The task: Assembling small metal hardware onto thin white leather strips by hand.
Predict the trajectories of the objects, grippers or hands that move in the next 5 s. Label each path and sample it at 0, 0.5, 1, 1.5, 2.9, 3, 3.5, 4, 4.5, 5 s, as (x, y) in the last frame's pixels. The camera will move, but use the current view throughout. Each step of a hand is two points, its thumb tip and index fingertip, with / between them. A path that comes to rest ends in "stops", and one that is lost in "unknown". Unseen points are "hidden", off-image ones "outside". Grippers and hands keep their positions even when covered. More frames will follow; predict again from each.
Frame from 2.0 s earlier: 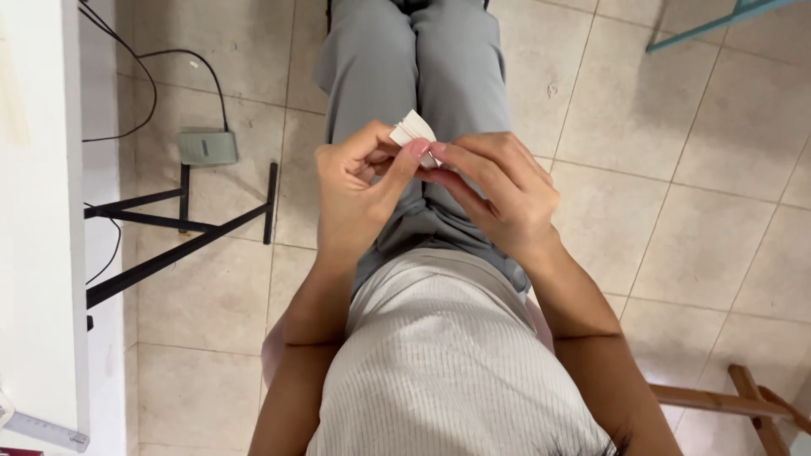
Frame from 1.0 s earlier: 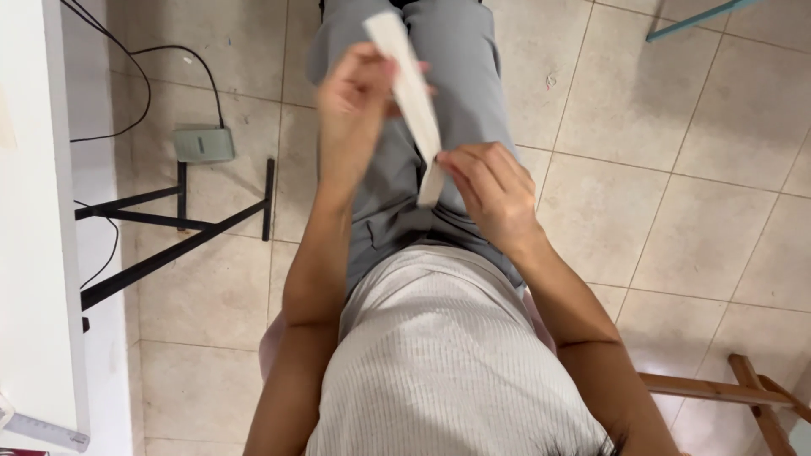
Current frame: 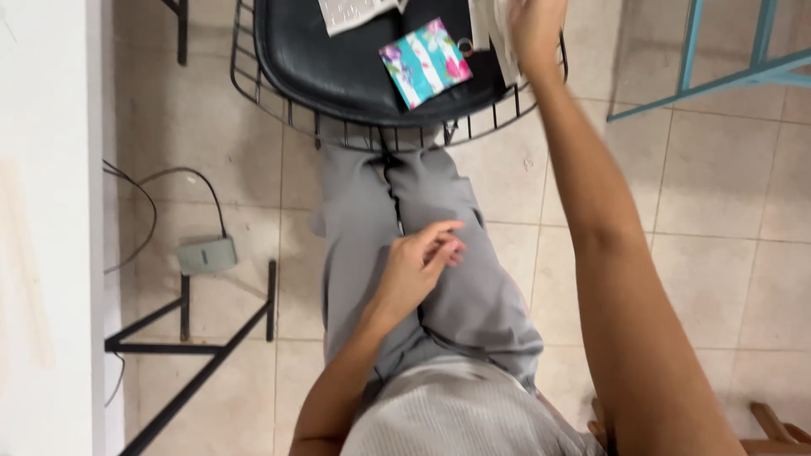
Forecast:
white zipper strip: (495, 126) (515, 28) (515, 28) hidden hidden hidden hidden hidden hidden hidden
white zipper strip: (28, 263) (28, 263) (28, 263) (28, 263) (351, 296) (363, 288) (410, 341) (410, 334) (364, 317) (370, 315)
floral pouch with key ring: (426, 63) (429, 56) (434, 49) (428, 75) hidden hidden hidden hidden hidden hidden
left hand: (450, 237)/(458, 218) (437, 94)/(443, 48) (441, 61)/(451, 39) (440, 83)/(441, 63) (319, 318)/(342, 292) (343, 308)/(355, 297) (411, 343)/(402, 326) (407, 335)/(403, 330) (357, 310)/(354, 303) (357, 291)/(357, 281)

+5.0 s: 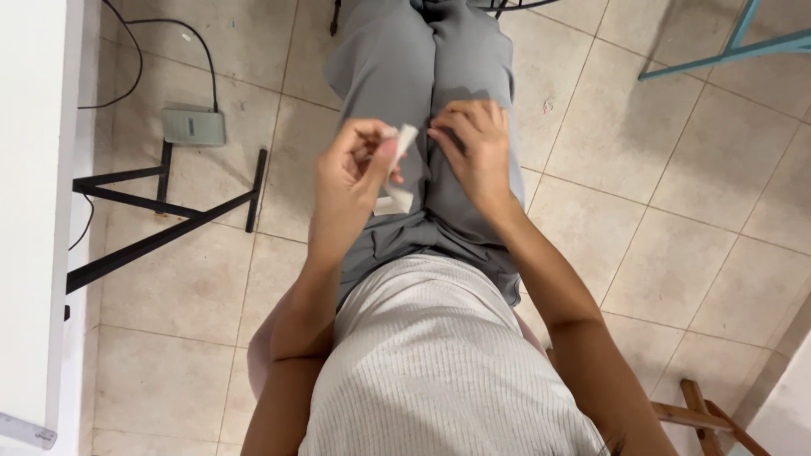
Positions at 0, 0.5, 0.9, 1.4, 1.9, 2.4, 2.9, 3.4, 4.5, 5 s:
white zipper strip: (393, 185) (398, 216) (396, 230) (399, 187) (420, 197) (432, 183) (409, 199) (407, 201) (408, 191) (336, 186)
small metal zipper slider: hidden (449, 160) (442, 160) (442, 162) (447, 198) (463, 181) (470, 183) (465, 183) (470, 179) (467, 220)
left hand: (392, 143)/(393, 133) (432, 165)/(425, 156) (442, 170)/(441, 156) (444, 172)/(435, 157) (445, 191)/(457, 199) (448, 187)/(448, 176) (444, 191)/(445, 184) (444, 191)/(441, 187) (451, 186)/(450, 180) (457, 185)/(456, 180)
right hand: (435, 136)/(437, 126) (447, 157)/(468, 156) (443, 163)/(456, 159) (450, 166)/(452, 156) (460, 188)/(459, 180) (467, 180)/(478, 175) (477, 183)/(491, 176) (471, 184)/(482, 181) (480, 176)/(490, 173) (475, 214)/(478, 204)

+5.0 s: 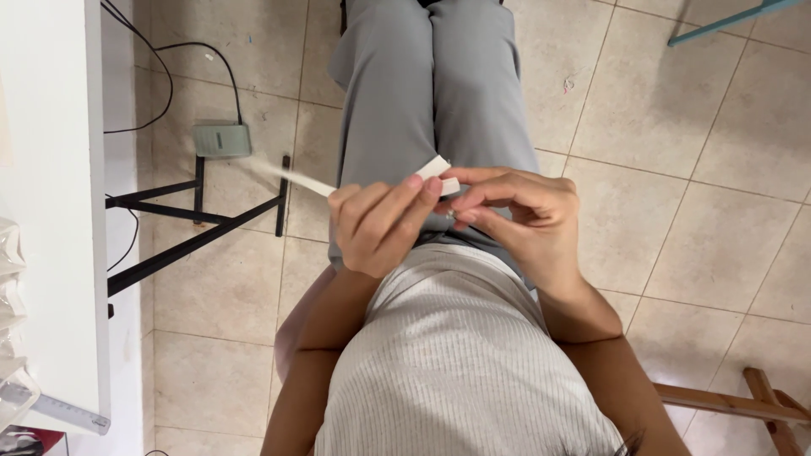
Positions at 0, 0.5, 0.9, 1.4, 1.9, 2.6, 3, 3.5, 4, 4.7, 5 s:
white zipper strip: (332, 193) (439, 184) (411, 205) (430, 196) (439, 189) (448, 187) (451, 185) (456, 192) (459, 185) (456, 175) (467, 173)
small metal zipper slider: (451, 217) (457, 190) (467, 179) (463, 180) (462, 179) (450, 190) (451, 187) (454, 191) (458, 190) (454, 182) (458, 173)
left hand: (437, 183)/(432, 178) (445, 193)/(443, 179) (446, 189)/(438, 182) (443, 190)/(440, 185) (450, 189)/(444, 179) (444, 190)/(440, 181) (451, 186)/(442, 165) (445, 188)/(445, 179) (448, 192)/(452, 183) (446, 188)/(447, 177) (455, 180)/(447, 165)
right hand: (459, 209)/(459, 199) (462, 190)/(469, 181) (474, 175)/(485, 168) (473, 174)/(479, 173) (467, 180)/(478, 175) (447, 197)/(473, 168) (463, 186)/(472, 178) (469, 197)/(471, 189) (472, 198)/(468, 187) (460, 187)/(466, 181) (464, 175)/(472, 174)

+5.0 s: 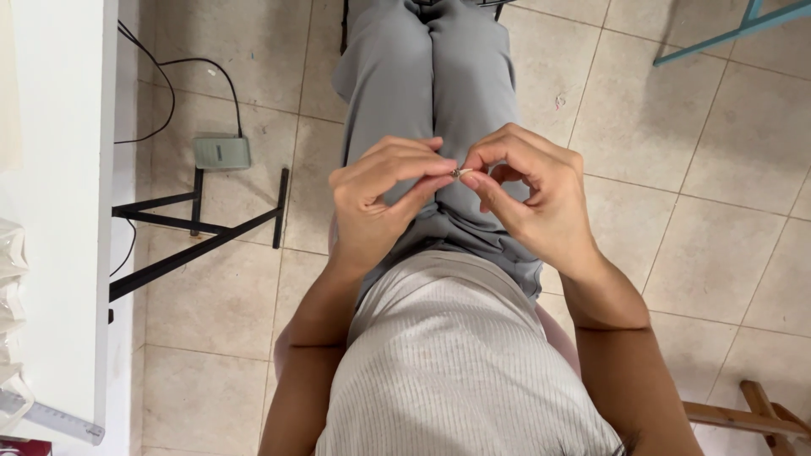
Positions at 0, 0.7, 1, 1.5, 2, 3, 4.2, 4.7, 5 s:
white zipper strip: (465, 172) (464, 168) (454, 164) (465, 192) (464, 170) (477, 278) (485, 360) (476, 263) (435, 184)
small metal zipper slider: (456, 172) (457, 165) (457, 162) (469, 156) hidden hidden hidden hidden hidden
left hand: (454, 179)/(446, 163) (448, 168)/(449, 163) (451, 165)/(446, 168) (473, 165)/(474, 161) (459, 173)/(454, 142) (685, 391)/(711, 379) (757, 398)/(785, 375) (498, 326)/(514, 292) (458, 206)/(449, 182)
right hand: (462, 174)/(470, 173) (460, 168)/(464, 166) (466, 169)/(469, 166) (473, 146)/(474, 149) (465, 157)/(484, 148) (515, 368)/(502, 345) (529, 447)/(522, 429) (498, 315)/(504, 309) (452, 205)/(450, 212)

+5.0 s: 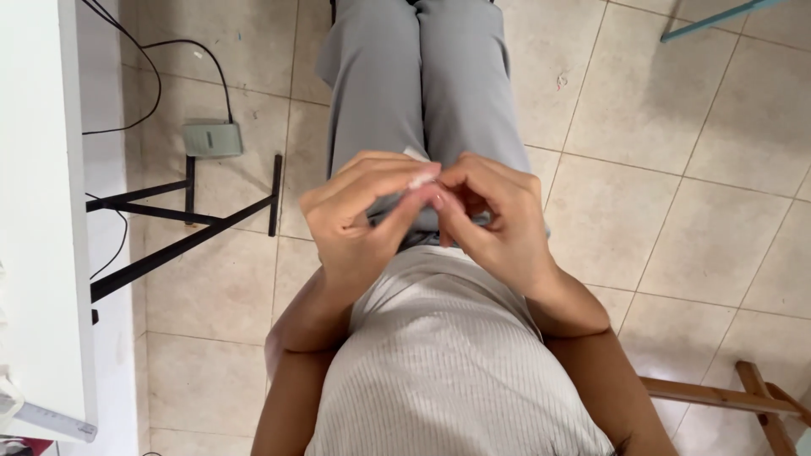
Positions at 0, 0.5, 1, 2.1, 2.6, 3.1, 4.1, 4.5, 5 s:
white zipper strip: (418, 167) (365, 126) (411, 69) outside outside hidden hidden hidden hidden
white zipper strip: outside outside outside outside outside (15, 55) outside outside outside
left hand: (442, 192)/(431, 166) (324, 91)/(329, 97) (377, 54)/(393, 52) (460, 127)/(455, 76) (42, 88)/outside (156, 36)/(149, 27) outside outside outside
right hand: (435, 191)/(434, 197) (434, 179)/(436, 193) (417, 124)/(420, 114) outside outside outside outside outside outside

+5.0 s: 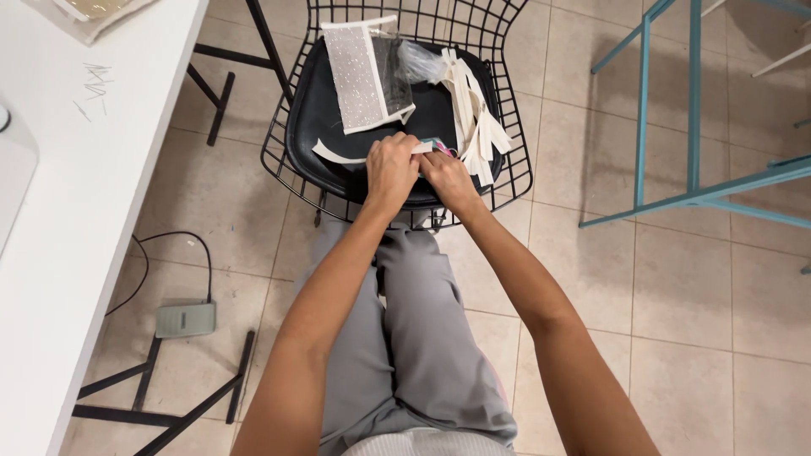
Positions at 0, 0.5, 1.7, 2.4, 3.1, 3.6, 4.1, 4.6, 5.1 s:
white zipper strip: (367, 160) (422, 200) (444, 361) (438, 352) (427, 340) (421, 333) (415, 332) (418, 340) (423, 336)
floral pouch with key ring: (430, 149) (418, 173) (418, 173) (418, 173) hidden hidden hidden hidden hidden
small metal zipper slider: hidden hidden (468, 361) (448, 313) (450, 318) (446, 319) (442, 320) (439, 321) (436, 328)
left hand: (418, 151)/(415, 148) (422, 190)/(435, 194) (454, 384)/(451, 374) (438, 338)/(433, 330) (435, 332)/(433, 326) (430, 322)/(427, 318) (423, 321)/(421, 315) (428, 331)/(425, 325) (430, 332)/(428, 324)
right hand: (426, 169)/(420, 159) (464, 208)/(456, 202) (461, 381)/(470, 372) (450, 325)/(451, 321) (453, 320)/(456, 315) (441, 326)/(449, 321) (439, 321)/(442, 317) (446, 323)/(449, 318) (438, 331)/(444, 325)

